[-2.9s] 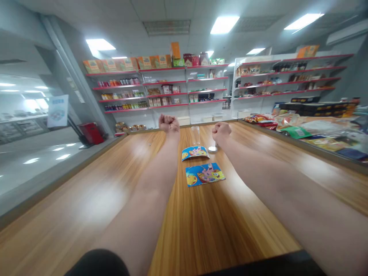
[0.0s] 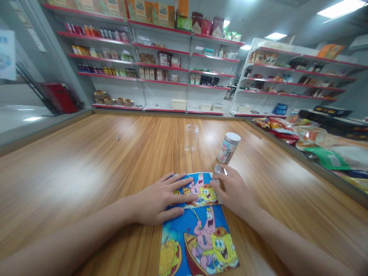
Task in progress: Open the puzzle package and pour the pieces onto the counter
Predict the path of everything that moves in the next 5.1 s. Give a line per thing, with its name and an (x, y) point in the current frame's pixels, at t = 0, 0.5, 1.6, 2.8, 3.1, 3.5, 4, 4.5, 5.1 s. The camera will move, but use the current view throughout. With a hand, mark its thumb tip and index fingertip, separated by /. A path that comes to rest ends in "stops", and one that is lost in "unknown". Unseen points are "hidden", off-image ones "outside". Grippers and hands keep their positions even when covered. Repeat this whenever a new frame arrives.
curled blue SpongeBob picture sheet: (194, 189) (196, 190) (194, 190) (254, 194) (267, 190) (271, 193) (268, 182) (271, 178) (271, 178)
assembled blue SpongeBob puzzle: (197, 241) (197, 241) (197, 241) (289, 256) (307, 248) (300, 245) (288, 223) (296, 213) (296, 213)
silver metal lid: (220, 170) (222, 173) (209, 183) (275, 190) (293, 191) (294, 186) (296, 178) stops
clear puzzle jar with barcode label: (228, 150) (228, 150) (228, 150) (228, 150) (228, 150) (228, 150) (224, 145) (192, 183) (185, 188)
silver jar lid with white inside: (233, 137) (233, 137) (233, 137) (233, 137) (233, 137) (233, 137) (227, 136) (206, 184) (203, 185)
light blue SpongeBob characters sheet: (228, 151) (228, 151) (228, 151) (228, 151) (228, 151) (228, 151) (224, 146) (189, 184) (184, 187)
left hand: (182, 213)/(198, 199) (182, 214)/(198, 199) (182, 214)/(199, 197) (285, 272)/(298, 232) (312, 266)/(312, 227) (251, 167)/(240, 148) (233, 150)/(220, 141) (192, 192)/(198, 174) (186, 204)/(188, 179)
right hand: (214, 181)/(213, 177) (221, 178)/(219, 175) (209, 189)/(203, 183) (276, 199)/(267, 192) (291, 197)/(284, 188) (284, 199)/(276, 183) (259, 198)/(258, 178) (229, 195)/(230, 167) (196, 188)/(198, 187)

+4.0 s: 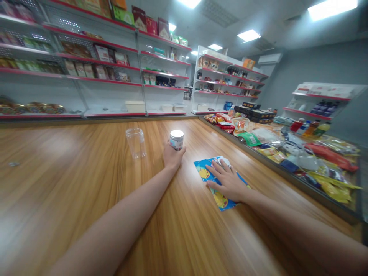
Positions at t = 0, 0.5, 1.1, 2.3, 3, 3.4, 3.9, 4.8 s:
assembled blue SpongeBob puzzle: (228, 195) (231, 186) stops
clear puzzle jar with barcode label: (176, 143) (135, 193) (126, 201) (117, 210) (120, 213) (106, 237) (104, 242) (130, 197)
silver jar lid with white inside: (177, 134) (147, 190) (142, 192) (133, 183) stops
light blue SpongeBob characters sheet: (176, 144) (131, 195) (124, 201) (117, 200) (120, 207) (108, 229) (105, 244) (129, 204)
left hand: (185, 147)/(172, 140) (138, 203)/(142, 181) (129, 219)/(132, 190) (116, 215)/(116, 188) (119, 215)/(115, 173) (121, 222)/(122, 177) (121, 224)/(130, 184) (104, 224)/(131, 194)
right hand: (209, 183)/(207, 166) (172, 192)/(173, 164) (138, 197)/(146, 194) (136, 199)/(132, 185) (120, 223)/(123, 193) (111, 251)/(110, 212) (112, 269)/(105, 230) (130, 216)/(135, 195)

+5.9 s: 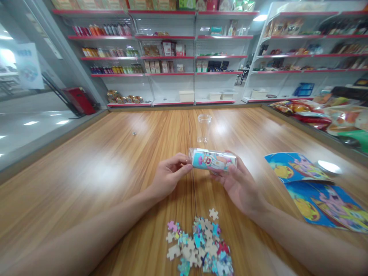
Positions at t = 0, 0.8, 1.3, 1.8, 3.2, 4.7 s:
clear puzzle jar with barcode label: (213, 161) (211, 166) (209, 167) (211, 169) (209, 172) (216, 167)
light blue SpongeBob characters sheet: (214, 161) (213, 166) (211, 167) (211, 169) (210, 173) (207, 167)
left hand: (192, 167)/(192, 168) (190, 172)/(194, 169) (188, 163)/(191, 165) (186, 169)/(196, 170) (181, 169)/(194, 163) (179, 155)/(187, 162)
right hand: (228, 165)/(225, 156) (222, 170)/(224, 159) (218, 178)/(221, 164) (223, 168)/(220, 164) (221, 172)/(218, 168) (234, 159)/(231, 159)

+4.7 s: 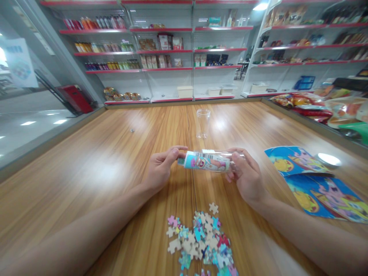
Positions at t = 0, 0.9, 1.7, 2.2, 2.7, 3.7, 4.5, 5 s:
clear puzzle jar with barcode label: (216, 162) (214, 157) (222, 148) (225, 147) (225, 147) (222, 145) stops
light blue SpongeBob characters sheet: (206, 162) (172, 151) (187, 173) (193, 173) (196, 186) (199, 178) (202, 178) (206, 178)
left hand: (177, 151)/(186, 158) (160, 143)/(157, 141) (182, 154)/(182, 151) (181, 156)/(183, 149) (185, 161)/(187, 159) (199, 189)/(215, 182) (194, 175)/(200, 173) (197, 182)/(206, 176)
right hand: (234, 154)/(230, 154) (218, 166)/(219, 151) (218, 166)/(221, 153) (230, 166)/(239, 157) (217, 179)/(211, 176) (216, 158)/(222, 147) (215, 164)/(220, 159) (217, 162)/(227, 148)

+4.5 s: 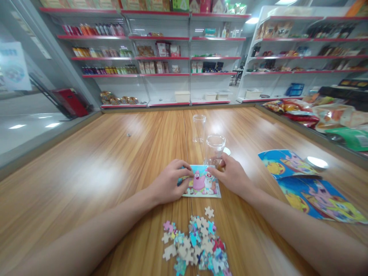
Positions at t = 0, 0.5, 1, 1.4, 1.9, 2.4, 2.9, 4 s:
light blue SpongeBob characters sheet: (198, 182) (202, 182) (191, 183) (190, 182) (190, 183) (191, 183) (196, 181) (191, 184)
empty clear plastic jar: (199, 128) (199, 128) (199, 128) (199, 128) (164, 149) (164, 155) (159, 152) (173, 159)
left hand: (190, 179)/(196, 177) (193, 186)/(202, 180) (187, 164)/(189, 159) (201, 139)/(189, 124) (172, 160)/(169, 152) (173, 168)/(169, 154) (171, 167)/(164, 147) (179, 172)/(173, 159)
right hand: (211, 168)/(215, 163) (212, 166)/(222, 151) (199, 190)/(192, 184) (200, 189)/(192, 184) (199, 189)/(192, 184) (200, 190)/(192, 185) outside/(172, 236) (198, 185)/(191, 182)

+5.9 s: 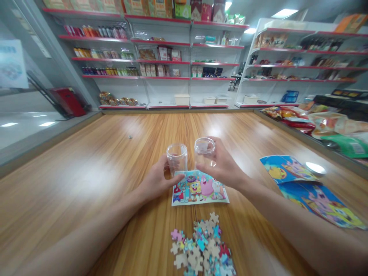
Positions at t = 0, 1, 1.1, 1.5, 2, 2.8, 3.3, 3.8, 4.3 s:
clear puzzle jar with barcode label: (205, 154) (217, 156) (222, 156) (224, 154) (227, 154) (226, 154) (225, 153) (233, 151) (230, 149)
silver jar lid with white inside: (231, 175) (231, 175) (231, 175) (231, 175) (231, 175) (231, 175) (231, 175) (231, 175) (224, 171)
right hand: (198, 166)/(203, 142) (212, 164)/(213, 146) (215, 163)/(217, 146) (215, 165)/(221, 142) (217, 162)/(225, 141) (216, 164)/(222, 146) (217, 163)/(223, 148) (227, 164)/(236, 154) (219, 176)/(221, 176)

